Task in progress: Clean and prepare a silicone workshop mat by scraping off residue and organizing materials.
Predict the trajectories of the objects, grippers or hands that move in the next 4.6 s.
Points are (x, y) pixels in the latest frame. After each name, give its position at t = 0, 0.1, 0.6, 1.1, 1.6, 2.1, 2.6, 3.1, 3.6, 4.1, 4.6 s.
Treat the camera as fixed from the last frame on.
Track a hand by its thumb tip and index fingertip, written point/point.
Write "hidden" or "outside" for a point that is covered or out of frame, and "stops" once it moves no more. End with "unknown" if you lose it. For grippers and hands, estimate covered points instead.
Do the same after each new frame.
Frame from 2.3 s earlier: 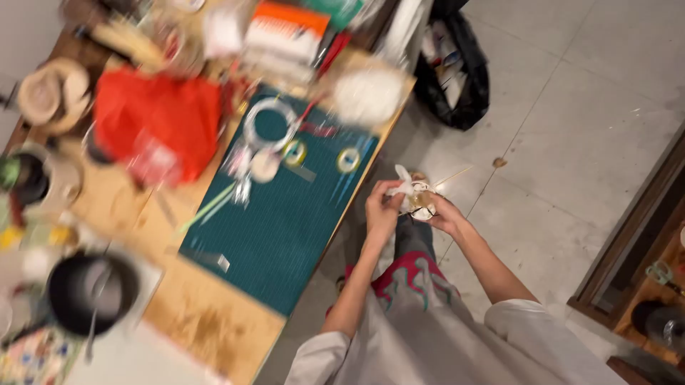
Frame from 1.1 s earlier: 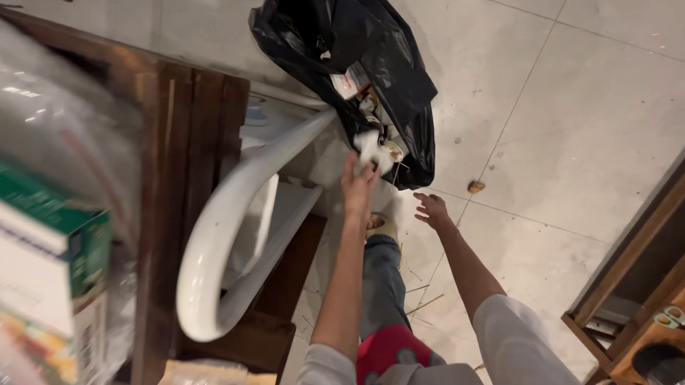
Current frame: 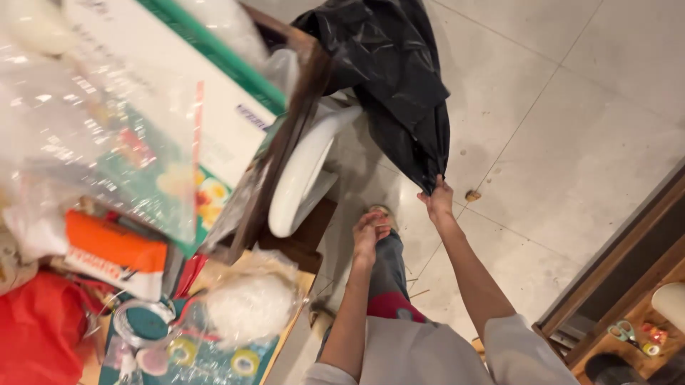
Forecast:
black trash bag: (391, 80) (403, 65) (530, 5) stops
white silicone mat with red circles: (96, 250) (96, 250) (96, 250) (96, 250) (96, 250) (96, 250) (96, 250) (57, 272) (52, 270) (62, 270) (88, 263)
left hand: (375, 217)/(380, 213) (379, 208)/(383, 206) (445, 220)/(486, 240) (190, 367)/(199, 349) (95, 370)/(99, 358) (89, 360)/(86, 361) (77, 336)/(85, 337) (16, 363)/(28, 352) (24, 379)/(33, 368) (41, 372)/(53, 358) (68, 359)/(86, 346)
right hand: (440, 175)/(429, 178) (437, 175)/(425, 179) (456, 343)/(445, 299) (231, 272)/(228, 265) (131, 228)/(137, 223) (127, 222)/(129, 215) (113, 224)/(125, 213) (53, 240)/(73, 236) (73, 228)/(85, 227) (74, 240)/(77, 227) (67, 191)/(76, 180)

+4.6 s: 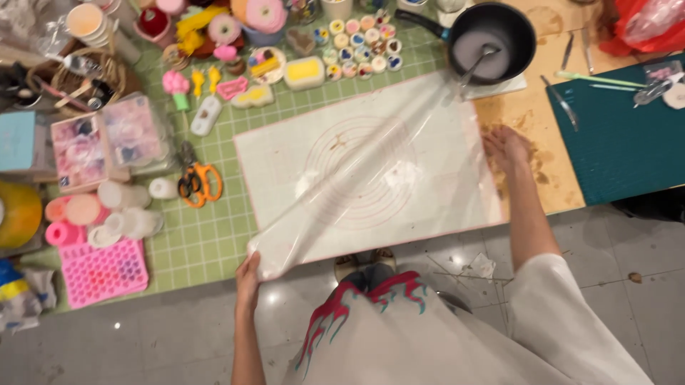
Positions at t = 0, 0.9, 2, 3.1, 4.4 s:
white silicone mat with red circles: (362, 173) (355, 199) (337, 214) (391, 285) (512, 316)
left hand: (256, 253)/(262, 251) (260, 292)/(265, 289) (213, 253)/(223, 256) (379, 356)/(376, 346) (550, 305)/(539, 296)
right hand: (506, 126)/(501, 123) (495, 105)/(495, 101) (468, 252)/(484, 246) (447, 326)/(446, 319) (529, 306)/(514, 288)

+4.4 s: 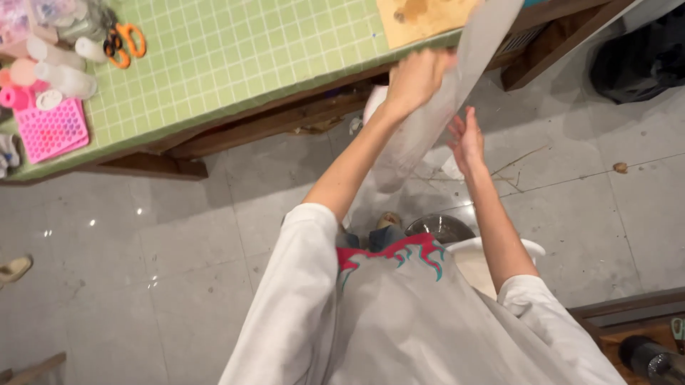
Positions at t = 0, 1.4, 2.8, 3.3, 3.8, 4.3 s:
white silicone mat with red circles: (439, 107) (457, 92) (425, 130) (425, 107) (456, 135) (442, 140)
left hand: (450, 48)/(448, 53) (442, 74)/(446, 82) (444, 111)/(447, 113) (434, 94)/(444, 91) (475, 123)/(469, 127) (429, 104)/(442, 88)
right hand: (473, 110)/(468, 108) (459, 102)/(450, 90) (485, 117)/(466, 99) (528, 130)/(512, 120) (465, 120)/(460, 109) (534, 93)/(535, 88)

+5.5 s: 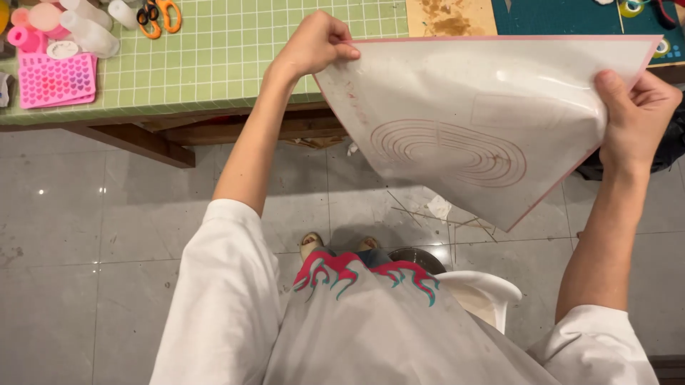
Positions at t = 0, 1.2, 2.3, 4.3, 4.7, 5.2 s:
white silicone mat with red circles: (460, 134) (376, 184) (432, 121) (379, 136) (407, 128) (399, 143)
left hand: (357, 55)/(350, 51) (397, 102)/(383, 110) (383, 199)/(374, 185) unknown
right hand: (603, 70)/(601, 68) (375, 161)/(390, 127) (441, 35)/(440, 33) (405, 120)/(395, 112) (416, 134)/(413, 113) (409, 150)/(407, 133)

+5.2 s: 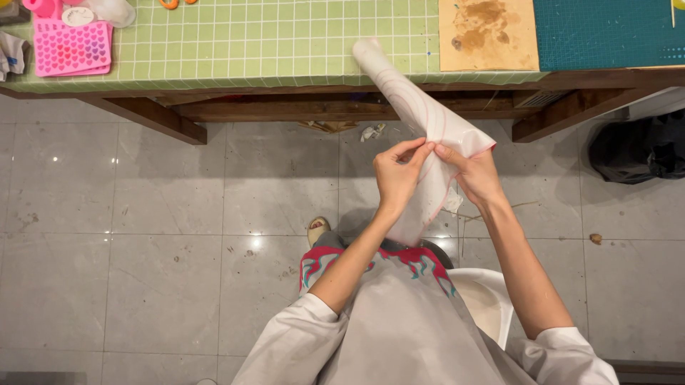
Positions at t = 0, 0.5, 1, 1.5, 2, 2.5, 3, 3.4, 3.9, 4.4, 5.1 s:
white silicone mat with red circles: (430, 139) (425, 136) (434, 148) (441, 143) (455, 153) (459, 151) (460, 149) (467, 150) (478, 143) (484, 153) (480, 150)
left hand: (430, 146)/(425, 139) (418, 143)/(420, 140) (440, 153)/(429, 145) (429, 147)/(427, 145) (450, 149)/(449, 128) (454, 152)/(445, 140) (451, 153)/(446, 150) (447, 153)/(443, 144) (479, 146)/(474, 142) (480, 139)/(475, 128) (458, 142)/(459, 148)
right hand: (440, 148)/(440, 129) (448, 151)/(446, 131) (458, 157)/(452, 139) (466, 154)/(463, 133) (484, 150)/(478, 130) (484, 151)/(478, 136) (492, 147)/(484, 134) (507, 142)/(498, 126) (503, 145)/(498, 128) (526, 137)/(518, 119) (528, 134)/(522, 121)

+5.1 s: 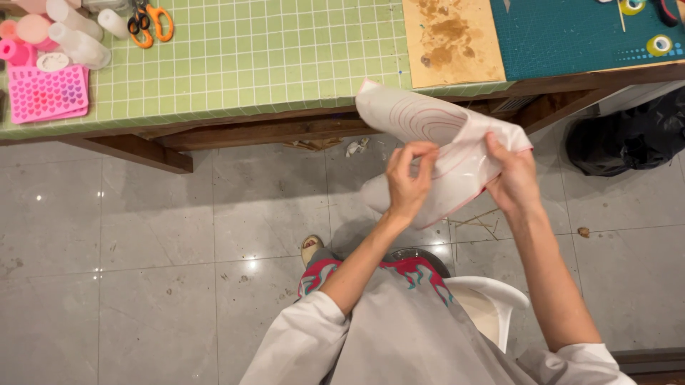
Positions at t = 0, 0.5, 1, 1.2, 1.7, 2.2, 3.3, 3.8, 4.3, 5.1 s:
white silicone mat with red circles: (449, 153) (459, 162) (443, 152) (447, 173) (457, 170) (452, 178) (524, 186) (503, 193) (435, 223) (425, 226)
left hand: (428, 148)/(429, 153) (447, 151)/(445, 128) (420, 138)/(414, 133) (413, 129)/(409, 129) (452, 156)/(448, 144) (413, 140)/(420, 145) (334, 191)/(343, 205) (306, 188)/(305, 188) (147, 119)/(126, 117) (208, 92)/(200, 79)
right hand: (491, 134)/(485, 123) (469, 172)/(468, 138) (477, 161)/(468, 144) (474, 151)/(463, 143) (469, 152)/(463, 145) (479, 147)/(465, 143) (589, 147)/(583, 160) (558, 178)/(564, 190) (459, 195)/(459, 184) (446, 225)/(460, 227)

